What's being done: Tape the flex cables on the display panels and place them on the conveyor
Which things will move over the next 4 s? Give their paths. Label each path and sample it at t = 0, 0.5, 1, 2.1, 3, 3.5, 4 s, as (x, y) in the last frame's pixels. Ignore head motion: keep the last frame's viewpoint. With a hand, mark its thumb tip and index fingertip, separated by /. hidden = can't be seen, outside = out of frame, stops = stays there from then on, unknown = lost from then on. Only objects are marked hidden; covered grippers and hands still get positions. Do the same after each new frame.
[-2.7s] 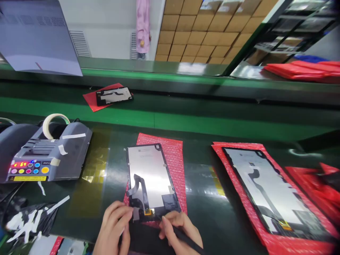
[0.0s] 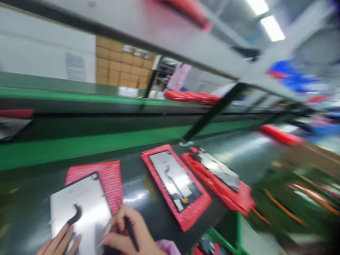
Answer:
black tweezers: (129, 228) (120, 225) (110, 221) (83, 218) (81, 208) (101, 187) (105, 196)
white tape strip: hidden hidden (76, 239) (69, 229) (70, 233) hidden hidden

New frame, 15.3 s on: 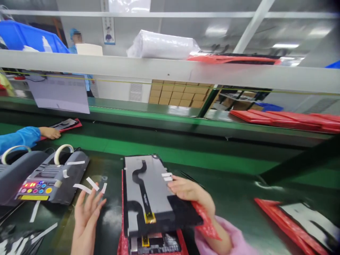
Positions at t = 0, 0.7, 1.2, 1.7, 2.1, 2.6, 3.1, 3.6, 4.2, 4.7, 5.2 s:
display panel with flex cable: (153, 193) (143, 220) (156, 212) (199, 209) (163, 207) (162, 169) (150, 211) stops
red bubble wrap sheet: (205, 221) (168, 198) (168, 198) (151, 214) (143, 235) (154, 218) (149, 216) stops
white tape strip: (82, 188) (95, 190) (68, 205) hidden hidden hidden (79, 206) (127, 213) (136, 203) stops
white tape strip: (92, 183) (97, 186) (76, 196) (114, 188) (106, 204) (105, 203) (90, 195) hidden hidden hidden (126, 197)
white tape strip: (104, 188) (97, 190) (91, 191) hidden hidden hidden (108, 204) (113, 201) (117, 198) (116, 195) (114, 191)
left hand: (95, 205)/(85, 190) (116, 205)/(97, 191) (99, 210)/(71, 201) (134, 217)/(120, 194) (129, 229)/(109, 209) (129, 237)/(109, 210) (103, 221)/(83, 206) (123, 240)/(126, 222) (124, 228)/(134, 214) (128, 225)/(137, 214) (117, 216)/(112, 212)
right hand: (169, 197)/(168, 197) (160, 212)/(161, 213) (169, 197)/(165, 195) (210, 212)/(199, 204) (175, 197)/(171, 196) (173, 169)/(171, 169) (158, 196)/(155, 195) (132, 221)/(129, 206) (134, 203)/(136, 208) (134, 205)/(135, 206) (131, 189)/(130, 191)

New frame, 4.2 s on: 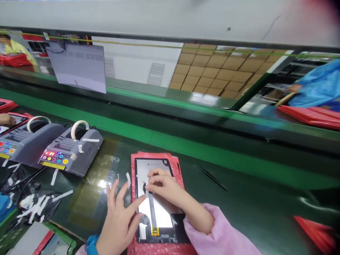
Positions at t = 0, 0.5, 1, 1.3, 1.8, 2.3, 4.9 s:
red bubble wrap sheet: (319, 235) (319, 235) (319, 235) (319, 235) (319, 235) (319, 235) outside
white tape strip: hidden hidden (140, 186) (143, 177) (158, 173) (152, 173) (154, 169)
white tape strip: (128, 179) (127, 176) (126, 173) (136, 174) (144, 161) (152, 162) (244, 246)
left hand: (133, 208)/(145, 198) (136, 206)/(147, 198) (127, 197)/(123, 192) (134, 199)/(131, 190) (145, 184)/(148, 173) (150, 184)/(155, 175) outside
right hand: (145, 188)/(146, 192) (144, 189)/(145, 191) (144, 174)/(142, 175) (142, 184)/(144, 183) (159, 170)/(162, 176) (154, 172)/(159, 174) (241, 248)/(226, 221)

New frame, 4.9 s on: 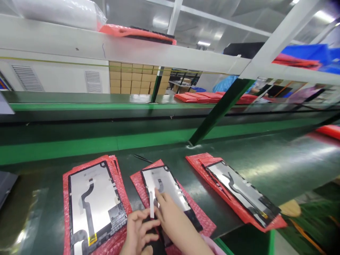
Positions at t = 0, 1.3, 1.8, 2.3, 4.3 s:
display panel with flex cable: (170, 198) (164, 205) (179, 207) (165, 198) hidden
red bubble wrap sheet: (175, 205) (156, 211) (173, 214) (151, 194) hidden
white tape strip: (152, 204) (159, 200) (159, 200) (151, 208) hidden
left hand: (153, 248)/(145, 222) (150, 230)/(158, 210) (155, 212)/(142, 193) (117, 212)/(116, 193) unknown
right hand: (159, 205)/(152, 191) (159, 178)/(159, 176) (184, 183)/(183, 186) (179, 181)/(176, 177) unknown

